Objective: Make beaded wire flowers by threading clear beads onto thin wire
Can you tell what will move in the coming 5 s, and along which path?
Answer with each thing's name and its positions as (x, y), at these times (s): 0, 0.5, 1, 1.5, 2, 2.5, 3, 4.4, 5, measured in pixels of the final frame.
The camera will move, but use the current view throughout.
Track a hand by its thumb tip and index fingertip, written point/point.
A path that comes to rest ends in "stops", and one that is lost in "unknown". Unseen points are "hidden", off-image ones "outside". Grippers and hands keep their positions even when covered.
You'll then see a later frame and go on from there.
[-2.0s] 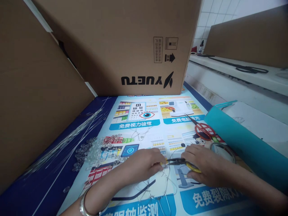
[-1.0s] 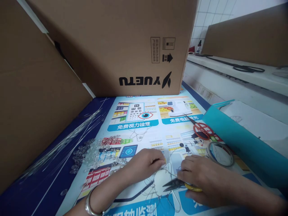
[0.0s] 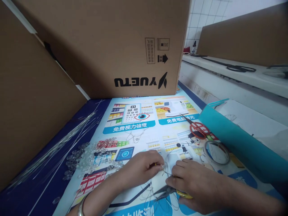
yellow-handled needle-nose pliers: (172, 188) (171, 191) (171, 192) (173, 191) (189, 178) (182, 179) (182, 179) (179, 173) (177, 172)
left hand: (162, 166)/(164, 169) (162, 167)/(165, 171) (161, 166)/(163, 170) (161, 168)/(160, 175) (159, 167)/(160, 174) (158, 168)/(160, 174) (158, 165)/(160, 171) (157, 160)/(158, 163) (157, 158)/(156, 161)
right hand: (180, 205)/(168, 186) (178, 204)/(170, 188) (177, 205)/(171, 190) (181, 202)/(172, 187) (197, 187)/(194, 181) (188, 189)/(190, 183) (188, 188)/(191, 183) (185, 185)/(181, 175) (180, 179)/(179, 174)

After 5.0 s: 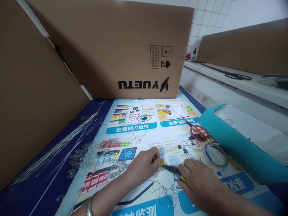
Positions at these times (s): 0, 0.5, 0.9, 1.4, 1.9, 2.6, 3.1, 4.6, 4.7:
left hand: (159, 158)/(158, 161) (160, 159)/(159, 163) (161, 161)/(158, 167) (159, 162)/(157, 167) (159, 162)/(157, 167) (157, 161)/(153, 165) stops

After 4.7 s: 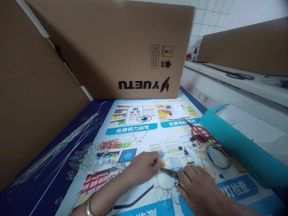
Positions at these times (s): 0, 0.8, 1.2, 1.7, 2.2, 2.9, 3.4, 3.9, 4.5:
yellow-handled needle-nose pliers: (176, 175) (176, 176) (177, 177) (178, 178) (179, 173) (178, 174) (179, 173) (180, 169) (178, 170)
left hand: (157, 164)/(154, 168) (156, 164)/(154, 168) (156, 164)/(154, 168) (155, 164)/(153, 167) (157, 164)/(154, 167) (159, 161)/(157, 166) (160, 160)/(158, 164) stops
right hand: (179, 185)/(178, 177) (180, 186)/(178, 179) (181, 187)/(179, 179) (181, 187)/(179, 179) (182, 181)/(178, 172) (182, 184)/(178, 175) (183, 183)/(181, 177) (184, 177)/(179, 170) (183, 178)/(179, 172)

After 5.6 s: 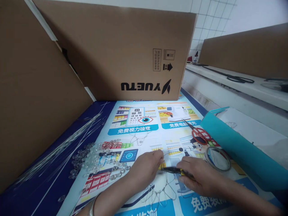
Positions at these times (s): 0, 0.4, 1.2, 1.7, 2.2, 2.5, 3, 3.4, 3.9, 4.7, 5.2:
right hand: (182, 180)/(179, 174) (181, 180)/(177, 173) (182, 178)/(177, 171) (182, 176)/(178, 172) (182, 174)/(177, 171) (182, 173)/(178, 172) (182, 174)/(182, 178) (182, 175)/(183, 177) (184, 177)/(183, 177) stops

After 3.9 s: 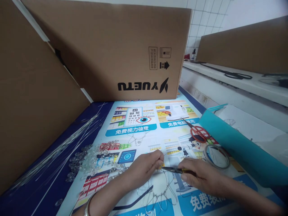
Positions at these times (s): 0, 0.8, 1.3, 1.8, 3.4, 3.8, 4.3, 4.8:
yellow-handled needle-nose pliers: (180, 171) (179, 172) (179, 172) (179, 172) (204, 181) (204, 183) (203, 188) (193, 177)
left hand: (163, 161)/(162, 166) (163, 161)/(162, 166) (163, 162)/(162, 167) (163, 161)/(162, 166) (159, 166)/(159, 171) (154, 168)/(155, 170) (153, 164)/(152, 169) (153, 162)/(154, 164)
right hand: (183, 176)/(182, 176) (182, 177)/(183, 177) (182, 177)/(183, 178) (182, 177)/(182, 178) (213, 187)/(204, 181) (214, 191)/(210, 190) (212, 190)/(209, 195) unknown

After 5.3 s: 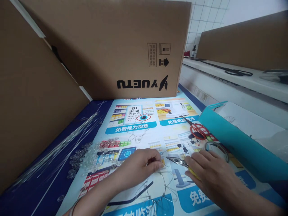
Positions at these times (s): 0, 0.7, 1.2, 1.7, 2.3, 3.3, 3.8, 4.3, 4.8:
yellow-handled needle-nose pliers: (185, 164) (182, 165) (178, 164) (174, 168) (174, 170) (175, 168) (177, 167) (176, 172) (174, 170)
left hand: (162, 164)/(159, 167) (158, 157)/(155, 165) (157, 157)/(156, 164) (152, 159)/(148, 166) (153, 158)/(147, 166) (157, 162)/(156, 165) (157, 159)/(156, 165) stops
right hand: (189, 169)/(184, 161) (189, 174)/(182, 162) (182, 172)/(178, 162) (179, 174)/(174, 165) (178, 176)/(174, 170) (178, 176)/(174, 167) (181, 174)/(176, 163) (182, 177)/(176, 169) (177, 176)/(172, 168)

